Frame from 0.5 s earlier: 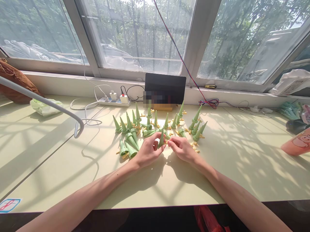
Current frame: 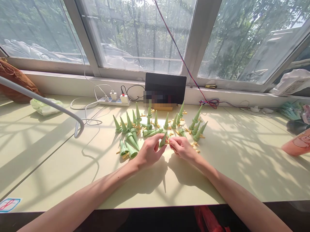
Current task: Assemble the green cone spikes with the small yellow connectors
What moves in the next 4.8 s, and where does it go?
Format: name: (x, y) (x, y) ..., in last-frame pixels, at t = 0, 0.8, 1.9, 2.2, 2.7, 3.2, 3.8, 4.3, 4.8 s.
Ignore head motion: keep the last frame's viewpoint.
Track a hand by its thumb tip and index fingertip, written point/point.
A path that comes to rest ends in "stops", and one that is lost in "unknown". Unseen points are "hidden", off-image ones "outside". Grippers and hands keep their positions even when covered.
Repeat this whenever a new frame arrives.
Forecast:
green cone spike: (163, 140) (160, 137) (161, 141) (161, 143) (161, 144) (162, 144) (163, 142) (161, 140) (148, 127)
left hand: (165, 145)/(166, 142) (168, 143)/(166, 142) (162, 143)/(165, 144) (161, 143)/(165, 144) (161, 144)/(166, 145) (161, 144)/(167, 144) (165, 142)/(167, 143) (163, 141)/(164, 143) (151, 128)/(153, 129)
right hand: (169, 139)/(175, 150) (168, 142)/(168, 144) (168, 143)/(168, 145) (168, 143)/(168, 145) (168, 143)/(169, 146) (168, 143)/(169, 146) (168, 141)/(168, 144) (168, 141)/(168, 148) (159, 159)/(170, 165)

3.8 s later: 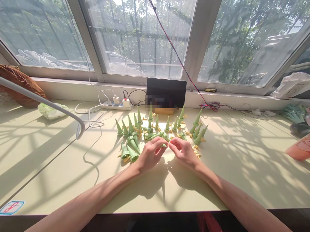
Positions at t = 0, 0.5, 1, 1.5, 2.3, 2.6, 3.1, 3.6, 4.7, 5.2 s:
green cone spike: (164, 146) (161, 144) (149, 131) (124, 112) (125, 110) (126, 110) (127, 111) (128, 113) (129, 117) (129, 117)
small yellow connector: (168, 144) (166, 144) hidden hidden (131, 115) (132, 115) (132, 114) (132, 116) (133, 120) (133, 120)
left hand: (166, 146)/(168, 146) (164, 144)/(165, 146) (152, 131)/(154, 132) (130, 113)/(129, 111) (131, 113)/(128, 112) (131, 113)/(128, 113) (132, 113)/(129, 114) (131, 116)/(129, 117) (153, 138)/(152, 141) (152, 144)/(150, 148)
right hand: (169, 144)/(169, 147) (169, 145)/(169, 152) (160, 162)/(171, 168) (161, 162)/(172, 169) (162, 160)/(173, 166) (162, 160)/(173, 165) (162, 160)/(173, 166) (162, 160)/(173, 166) (163, 157)/(174, 164) (174, 142)/(172, 141)

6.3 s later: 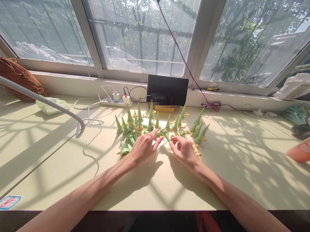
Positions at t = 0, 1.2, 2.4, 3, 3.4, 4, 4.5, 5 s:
green cone spike: (167, 137) (154, 140) (158, 151) stops
small yellow connector: hidden hidden (166, 139) (167, 147) stops
left hand: (162, 138)/(159, 130) (156, 127)/(159, 131) (160, 134)/(164, 141) (158, 134)/(163, 141) (159, 135)/(163, 141) stops
right hand: (171, 143)/(170, 143) (163, 145)/(160, 145) (171, 143)/(166, 142) (174, 148)/(168, 146) (172, 147)/(168, 146) (171, 148)/(168, 147) (170, 148)/(168, 146) (168, 148)/(168, 149)

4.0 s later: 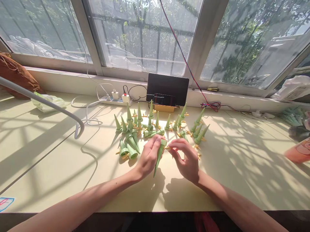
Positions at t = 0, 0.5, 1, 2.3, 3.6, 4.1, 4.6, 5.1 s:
green cone spike: (160, 154) (159, 154) (159, 154) (160, 145) (157, 149) (157, 151) (158, 149) (164, 144)
small yellow connector: (167, 148) (167, 147) (166, 148) (166, 150) (165, 146) (167, 144) (168, 141) (173, 137)
left hand: (161, 137)/(165, 144) (160, 137)/(165, 143) (159, 138)/(164, 142) (164, 144)/(166, 142) (165, 137)/(164, 142) (166, 133)/(161, 143) (169, 132)/(165, 140) (173, 127)/(170, 135)
right hand: (172, 148)/(168, 148) (170, 148)/(169, 147) (169, 149)/(168, 150) (167, 149)/(168, 151) (168, 148)/(167, 148) (168, 146)/(168, 146) (168, 143)/(168, 144) (174, 138)/(174, 140)

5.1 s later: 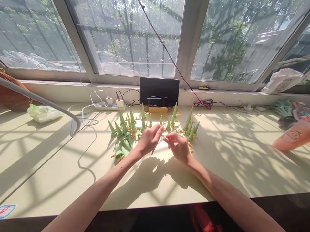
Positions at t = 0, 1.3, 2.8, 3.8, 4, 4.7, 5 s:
green cone spike: (156, 144) (156, 140) (161, 136) (162, 144) (161, 140) stops
left hand: (163, 128)/(161, 135) (157, 136)/(159, 134) (156, 131)/(158, 147) (163, 139)/(158, 148) (163, 141)/(159, 147) (163, 145)/(163, 146) (164, 143)/(164, 142)
right hand: (165, 138)/(165, 140) (162, 139)/(164, 146) (168, 136)/(167, 140) (166, 137)/(167, 143) (166, 137)/(168, 144) stops

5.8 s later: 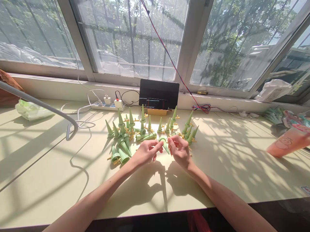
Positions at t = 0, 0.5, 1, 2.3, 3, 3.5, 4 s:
left hand: (166, 143)/(162, 153) (166, 148)/(161, 151) (163, 149)/(160, 147) (161, 139)/(160, 144) (166, 143)/(164, 154) (166, 149)/(166, 148) (164, 150)/(165, 148)

